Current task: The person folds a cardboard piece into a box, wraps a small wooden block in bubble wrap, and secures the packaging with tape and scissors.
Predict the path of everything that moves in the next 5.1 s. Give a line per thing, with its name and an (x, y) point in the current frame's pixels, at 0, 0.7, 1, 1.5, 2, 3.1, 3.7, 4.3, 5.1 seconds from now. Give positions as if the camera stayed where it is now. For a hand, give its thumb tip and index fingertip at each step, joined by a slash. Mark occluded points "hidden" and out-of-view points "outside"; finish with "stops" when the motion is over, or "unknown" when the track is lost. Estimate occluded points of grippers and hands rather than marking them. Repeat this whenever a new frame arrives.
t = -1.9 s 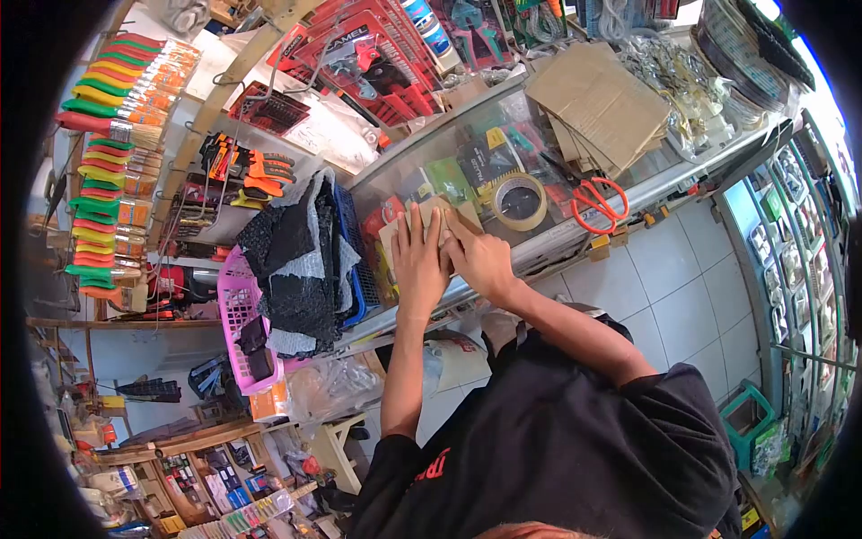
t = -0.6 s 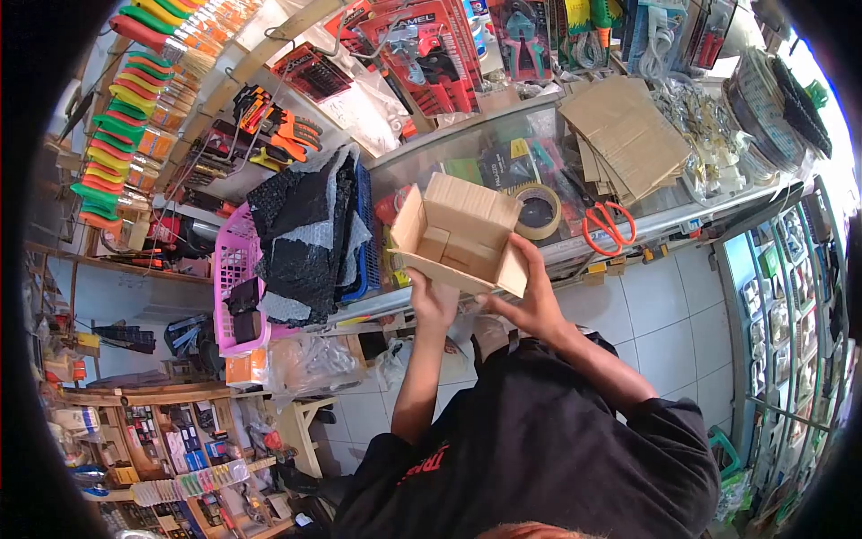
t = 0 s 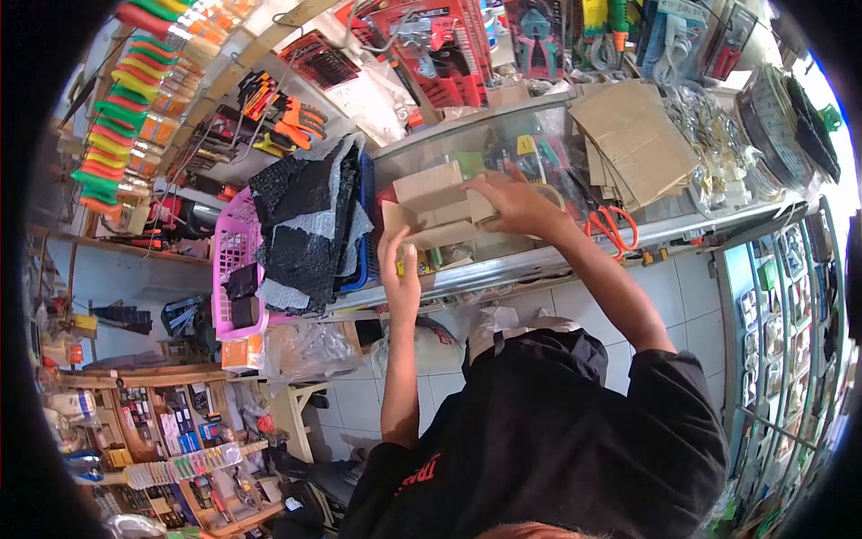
small plastic packet of hardware: hidden hidden hidden hidden (741, 147) (491, 295) (445, 315) (453, 297) (430, 191)
left hand: (411, 249)/(402, 229) (441, 258)/(416, 231) (473, 270)/(428, 238) (711, 193)/(726, 159) (723, 151)/(735, 139) (494, 317)/(479, 297) (443, 331)/(445, 325) (445, 304)/(443, 293) (412, 245)/(413, 236)
right hand: (481, 226)/(467, 185) (663, 169)/(665, 153) (760, 177)/(767, 168) (740, 182)/(757, 161) (745, 164)/(755, 152) (499, 310)/(501, 292) (451, 329)/(462, 317) (463, 304)/(466, 297) (456, 209)/(455, 197)

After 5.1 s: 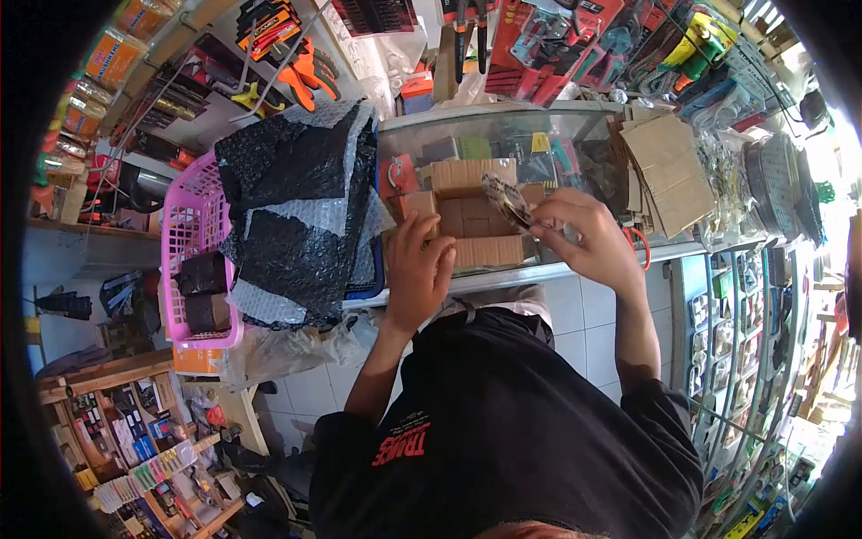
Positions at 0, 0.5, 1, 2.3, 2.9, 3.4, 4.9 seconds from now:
small plastic packet of hardware: (508, 202) (461, 205) (458, 214) hidden hidden hidden hidden
left hand: (450, 253)/(449, 241) (463, 257)/(453, 238) (464, 258)/(453, 238) (456, 237)/(445, 226) (458, 237)/(446, 210) (462, 246)/(448, 217) (467, 236)/(467, 200)
right hand: (539, 231)/(540, 216) (496, 221)/(492, 215) (475, 216)/(479, 215) (507, 237)/(515, 189) (502, 230)/(515, 153) (513, 206)/(495, 180) (480, 237)/(479, 200)

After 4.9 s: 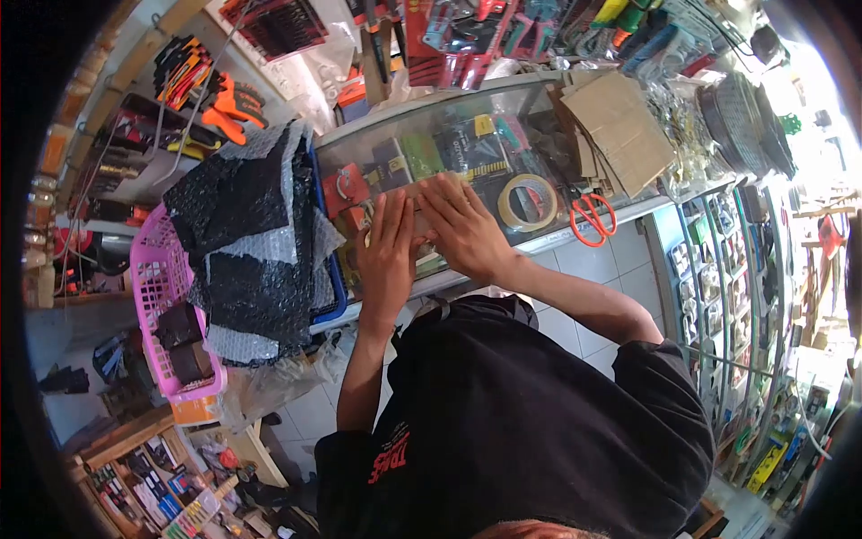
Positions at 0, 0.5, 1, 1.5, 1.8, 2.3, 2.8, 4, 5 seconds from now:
small cardboard box: (411, 216) (423, 212) (433, 209) stops
roll of clear tape: (528, 202) (528, 202) (528, 202) (558, 211) (551, 214) (528, 223) (530, 220) (525, 210) (540, 212)
left hand: (419, 236)/(412, 200) (432, 243)/(408, 198) (554, 267)/(563, 211) (546, 221)/(567, 181) (553, 226)/(554, 189) (534, 223)/(525, 197) (539, 216)/(527, 196) (537, 186)/(524, 183) (541, 174)/(541, 174)
right hand: (431, 235)/(423, 198) (443, 236)/(436, 194) (568, 221)/(569, 202) (559, 215)/(559, 205) (563, 214)/(566, 206) (540, 212)/(536, 201) (542, 204)/(538, 194) (543, 182)/(538, 177) (539, 236)/(553, 208)

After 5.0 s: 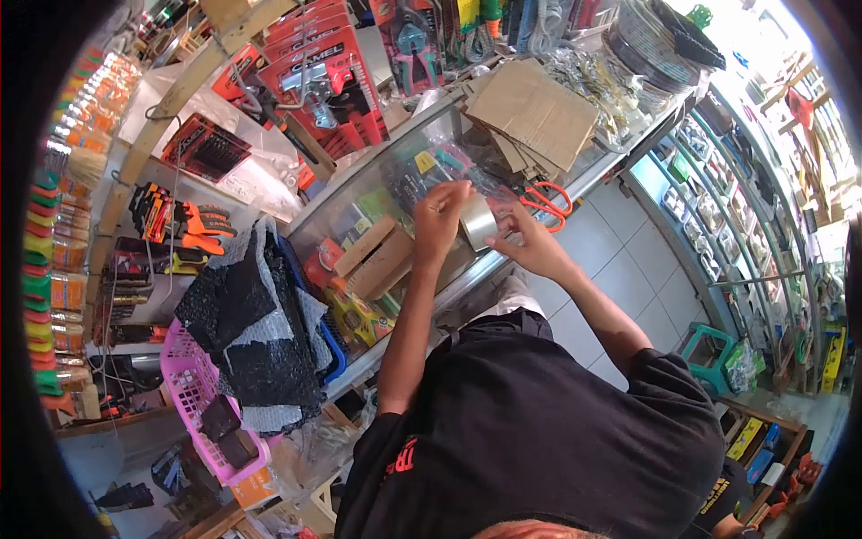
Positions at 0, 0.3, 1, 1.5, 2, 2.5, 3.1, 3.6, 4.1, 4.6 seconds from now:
roll of clear tape: (478, 222) (480, 227) (483, 234) (478, 232) (474, 233) (469, 231) (466, 232) stops
orange-handled scissors: (536, 201) (536, 201) (536, 201) (536, 201) (536, 201) (536, 201) (536, 201) (536, 201) (528, 204) (543, 223)
left hand: (467, 189)/(470, 188) (469, 189)/(466, 182) (480, 202)/(475, 200) (469, 202)/(461, 202) (466, 197)/(462, 197) (455, 195)/(458, 190) (463, 219)/(456, 192) (465, 222)/(458, 193) (466, 225)/(459, 192) (470, 231)/(462, 195)
right hand: (488, 243)/(494, 213) (488, 248)/(492, 235) (488, 257)/(494, 243) (488, 258)/(494, 244) (482, 256)/(490, 243) (472, 248)/(481, 242) (471, 252)/(477, 241) (513, 224)/(521, 208) (535, 208)/(533, 190) (547, 238)/(549, 206)

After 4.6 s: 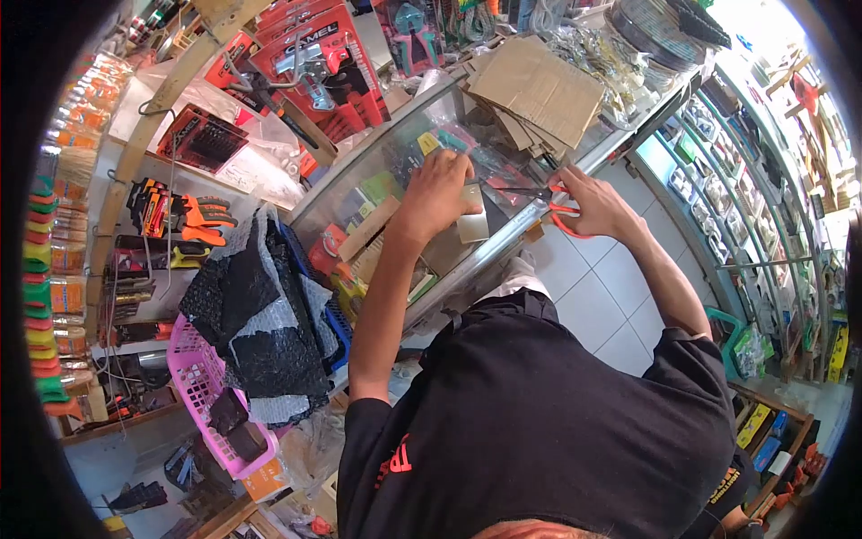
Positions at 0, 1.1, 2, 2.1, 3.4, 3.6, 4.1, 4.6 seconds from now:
orange-handled scissors: (552, 201) (515, 183) (516, 181) (516, 182) (512, 184) (509, 180) (508, 167) (512, 173)
right hand: (556, 216)/(558, 183) (508, 209)/(522, 171) (511, 208)/(526, 171) (511, 208)/(526, 170) (508, 227)/(505, 161) (510, 227)/(503, 158) (526, 215)/(498, 156) (525, 213)/(510, 163)

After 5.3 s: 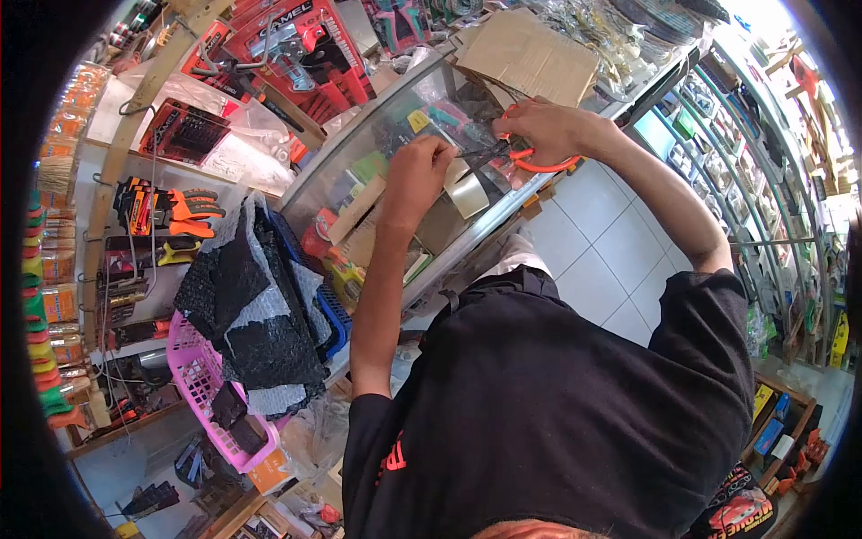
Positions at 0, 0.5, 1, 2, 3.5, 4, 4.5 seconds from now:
roll of clear tape: (466, 190) (473, 158) stops
orange-handled scissors: (508, 150) (516, 152) (527, 177) (489, 185) (522, 174) (518, 165) (512, 162)
left hand: (454, 150)/(448, 151) (449, 141)/(447, 144) (464, 161)/(442, 138) (404, 222)/(428, 157) (419, 265)/(436, 236) (403, 295)/(421, 239) (416, 310)/(410, 237)
right hand: (515, 188)/(504, 137) (519, 184)/(524, 140) (508, 184)/(533, 171) (461, 193)/(484, 183) (522, 170)/(526, 144) (521, 159)/(518, 149) (515, 160)/(506, 133)

